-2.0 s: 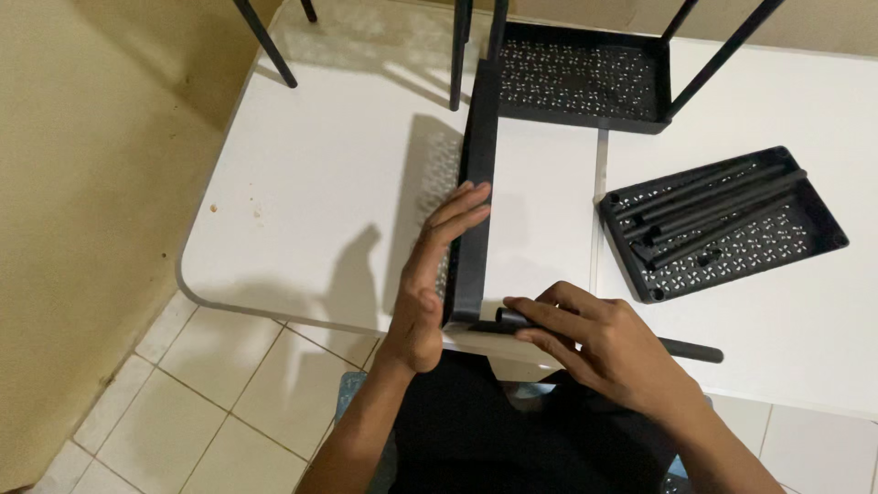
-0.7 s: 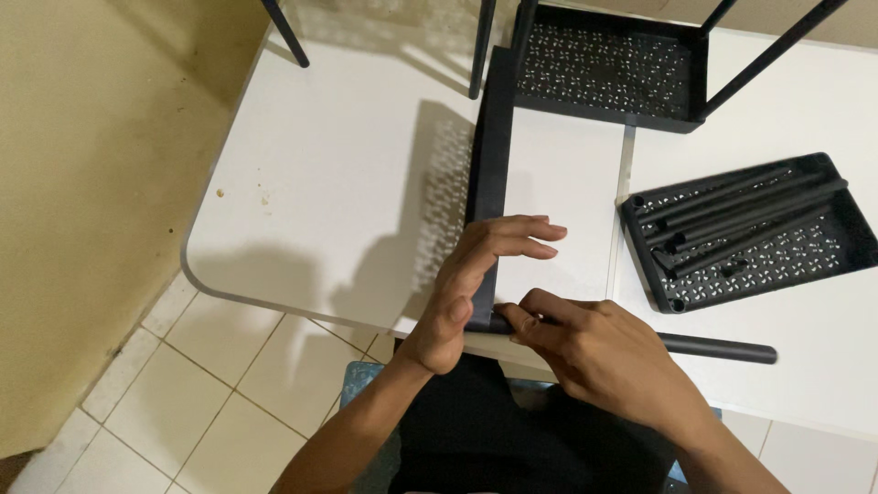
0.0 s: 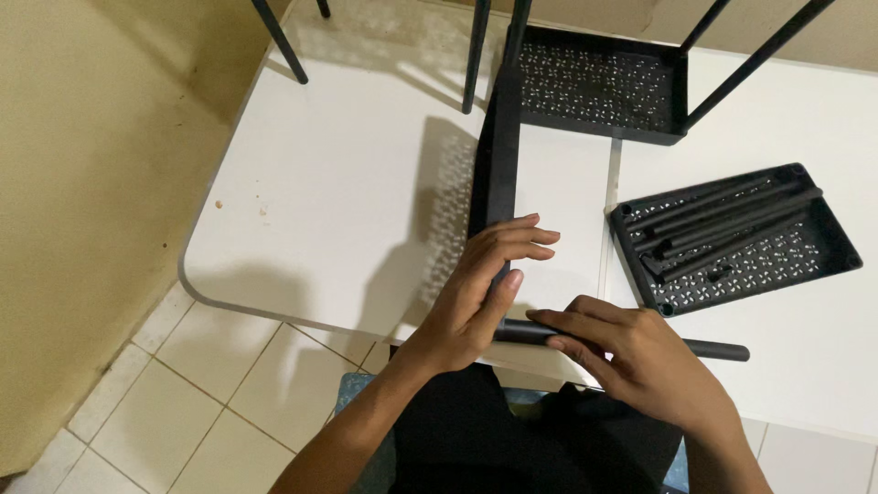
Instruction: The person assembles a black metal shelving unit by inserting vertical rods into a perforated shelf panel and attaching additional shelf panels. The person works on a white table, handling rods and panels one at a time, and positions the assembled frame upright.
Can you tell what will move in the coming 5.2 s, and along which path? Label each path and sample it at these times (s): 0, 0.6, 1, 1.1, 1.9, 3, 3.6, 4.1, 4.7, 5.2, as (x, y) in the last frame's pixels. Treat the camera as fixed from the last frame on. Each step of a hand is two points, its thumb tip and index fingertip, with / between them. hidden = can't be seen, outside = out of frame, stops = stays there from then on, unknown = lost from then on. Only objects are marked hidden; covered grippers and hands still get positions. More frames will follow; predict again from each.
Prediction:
black perforated shelf panel: (497, 192) (515, 198) (502, 211) (505, 201) (426, 191) (447, 221) (423, 206) (410, 207) (439, 194) (454, 207)
black rod: hidden hidden (584, 360) (594, 347) (533, 220) (540, 219) (527, 219) (560, 249) (573, 233) (585, 261)
black rod: (620, 342) (620, 347) (621, 383) (621, 385) (549, 315) (538, 315) (524, 316) (530, 346) (554, 334) (566, 372)
left hand: (520, 271)/(550, 258) (512, 266)/(473, 197) (513, 317)/(490, 265) (517, 325)/(498, 265) (465, 322)/(443, 289) (428, 193)/(457, 187) (429, 201)/(454, 194) (415, 226)/(438, 214) (391, 193)/(417, 169) (482, 270)/(486, 228)
right hand: (553, 346)/(536, 316) (541, 351)/(526, 318) (550, 392)/(529, 353) (548, 396)/(527, 356) (497, 334)/(488, 309) (536, 233)/(511, 210) (533, 233)/(514, 209) (703, 255)/(691, 222) (693, 246)/(687, 230) (674, 253)/(677, 239)

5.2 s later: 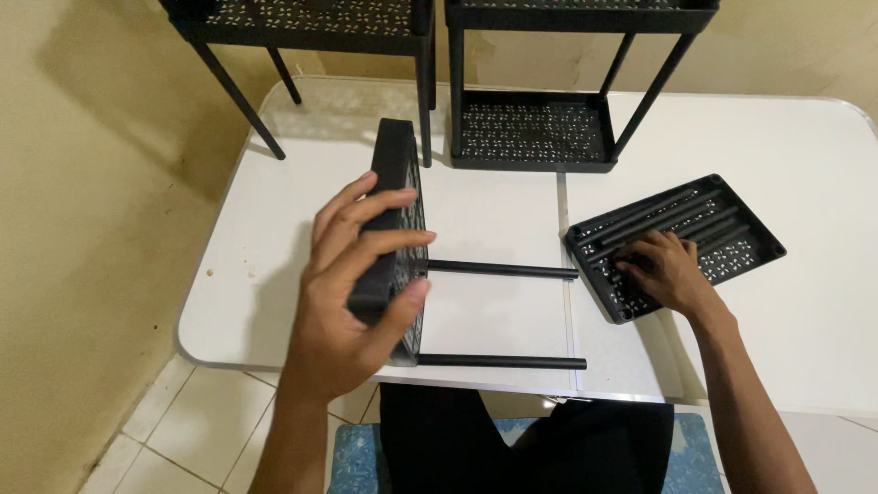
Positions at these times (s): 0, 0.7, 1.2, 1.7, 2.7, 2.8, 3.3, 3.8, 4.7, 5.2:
black perforated shelf panel: (395, 240) (358, 226) (353, 288) (381, 305) (383, 241) (384, 238) (386, 238) (390, 234) (401, 232) (395, 240)
black rod: (502, 269) (468, 240) (455, 185) (446, 163) (456, 128) (457, 129) (456, 129) (460, 125) (472, 130) (456, 130)
black rod: (501, 361) (473, 331) (456, 277) (452, 241) (451, 192) (451, 192) (451, 192) (455, 190) (466, 192) (451, 191)
black rod: (682, 250) (682, 239) (628, 275) (569, 347) (508, 352) (504, 355) (498, 349) stops
left hand: (424, 286)/(424, 253) (381, 299)/(387, 301) (402, 384)/(402, 397) (431, 417)/(389, 390) (415, 360)/(397, 331) (412, 359)/(399, 326) (397, 367)/(391, 359) (401, 368)/(394, 359) (405, 362)/(399, 353) (402, 371)/(397, 368)
right hand: (623, 270)/(625, 258) (623, 267)/(611, 249) (571, 293)/(560, 262) (505, 348)/(484, 311) (451, 367)/(451, 352) (446, 370)/(443, 356) (437, 364)/(434, 349) (437, 360)/(433, 343) (438, 362)/(431, 345) (431, 364)/(434, 350)

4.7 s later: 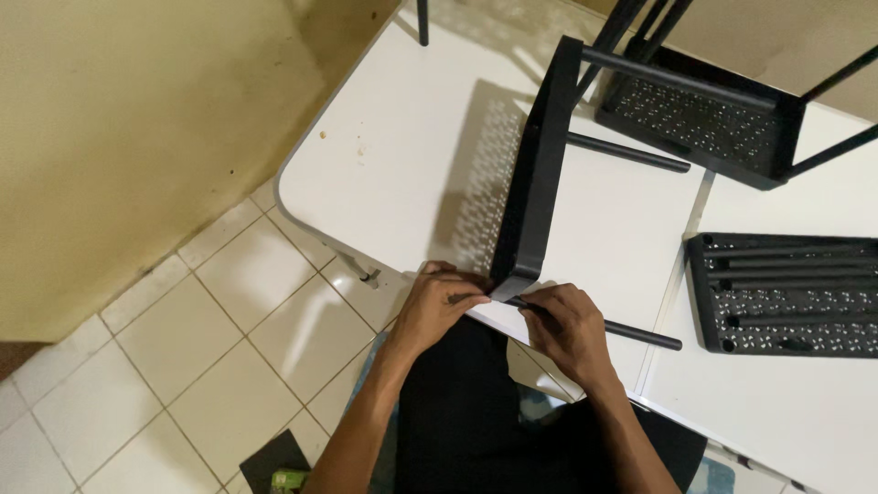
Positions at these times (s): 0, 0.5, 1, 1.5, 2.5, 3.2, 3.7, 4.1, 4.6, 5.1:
black rod: (678, 81) (660, 76) (669, 82) (670, 80) (679, 79) stops
black rod: (593, 322) (590, 323) (596, 325) (601, 326) (601, 361) (574, 371) (582, 383) (582, 384) (589, 375) (600, 374)
left hand: (486, 303)/(481, 292) (482, 311)/(474, 306) (493, 310)/(480, 300) (492, 313)/(479, 291) (514, 349)/(504, 333) (531, 339)/(530, 315) (544, 347)/(547, 335) (550, 354)/(568, 348) (530, 341)/(543, 323) (529, 344)/(533, 325)
right hand: (524, 316)/(524, 298) (513, 315)/(521, 303) (542, 323)/(531, 301) (560, 325)/(552, 297) (606, 358)/(587, 341) (585, 396)/(578, 381) (608, 408)/(601, 393) (604, 407)/(598, 395) (612, 403)/(614, 385) (624, 400)/(629, 382)

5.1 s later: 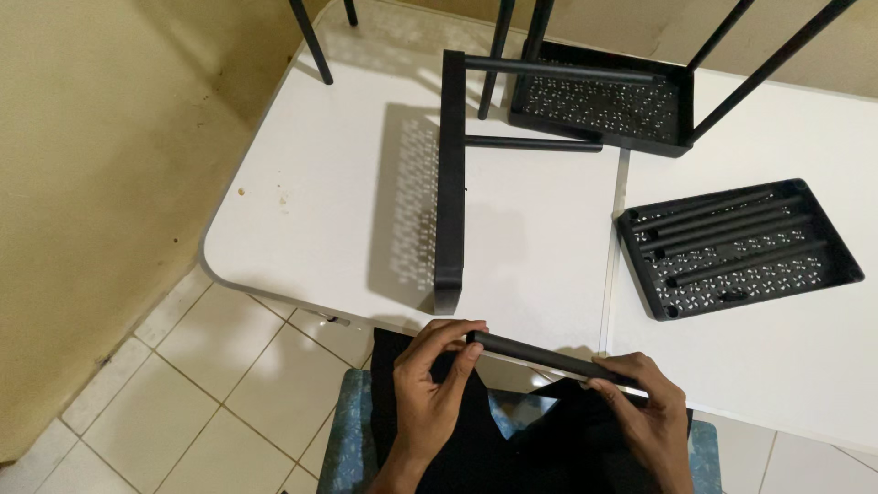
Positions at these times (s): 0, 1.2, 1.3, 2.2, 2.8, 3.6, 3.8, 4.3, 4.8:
black perforated shelf panel: (450, 182) (458, 172) (458, 169) (461, 163) (462, 169) stops
black rod: (560, 70) (563, 66) (564, 63) (569, 61) (570, 69) (581, 72) stops
black rod: (534, 144) (536, 136) (538, 134) (541, 132) (543, 140) stops
black rod: (560, 361) (546, 314) (546, 310) stops
left hand: (480, 345)/(481, 325) (439, 315)/(439, 303) (440, 315)/(435, 307) (439, 306)/(433, 298) (443, 313)/(429, 298) (443, 310)/(433, 301) stops
right hand: (593, 381)/(595, 362) (572, 329)/(574, 309) (572, 324)/(572, 304) (564, 319)/(561, 299) (476, 307)/(479, 289) stops

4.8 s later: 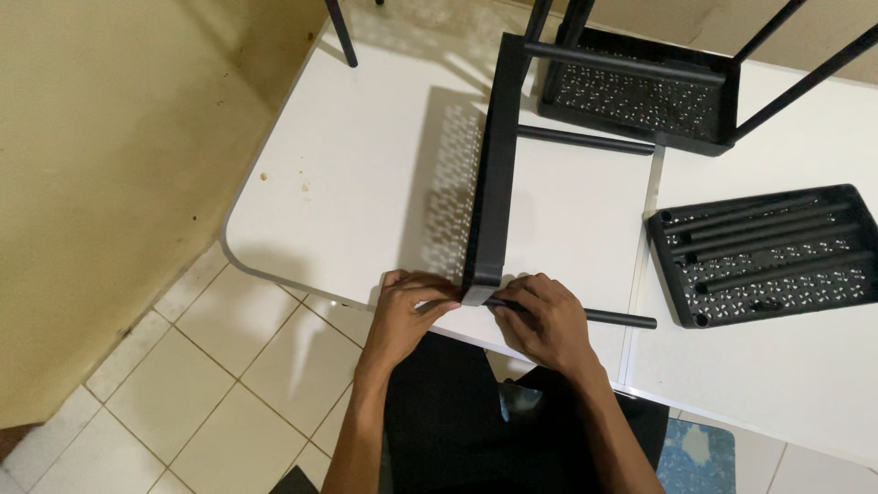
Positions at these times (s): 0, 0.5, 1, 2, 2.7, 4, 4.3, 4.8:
left hand: (460, 308)/(454, 297) (459, 308)/(456, 300) (460, 316)/(461, 307) (463, 306)/(463, 304) (464, 304)/(464, 303) (469, 315)/(470, 310) (467, 318)/(470, 308) (471, 323)/(468, 310)
right hand: (500, 311)/(499, 296) (495, 307)/(497, 305) (519, 321)/(515, 303) (512, 318)/(509, 306) (507, 313)/(507, 300) (539, 324)/(533, 307) (538, 326)/(533, 307) (528, 328)/(538, 319)

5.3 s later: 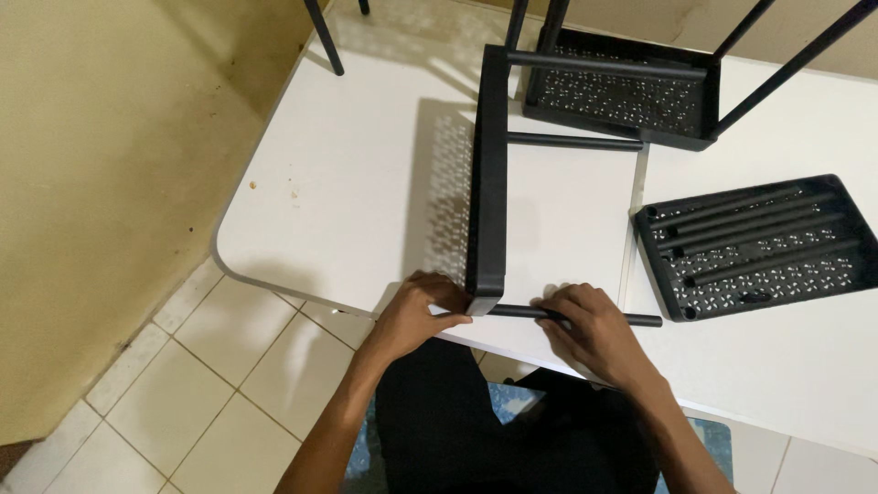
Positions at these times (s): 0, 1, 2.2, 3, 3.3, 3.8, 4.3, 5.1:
left hand: (469, 324)/(462, 313) (476, 324)/(459, 312) (474, 323)/(463, 314) (472, 321)/(465, 312) (473, 322)/(465, 313) (476, 322)/(464, 305) (473, 315)/(465, 303) (482, 325)/(458, 286)
right hand: (544, 326)/(540, 304) (499, 323)/(498, 301) (577, 329)/(576, 302) (548, 338)/(534, 301) (571, 332)/(562, 299) (507, 335)/(496, 308) (593, 328)/(593, 302) (708, 301)/(698, 270)

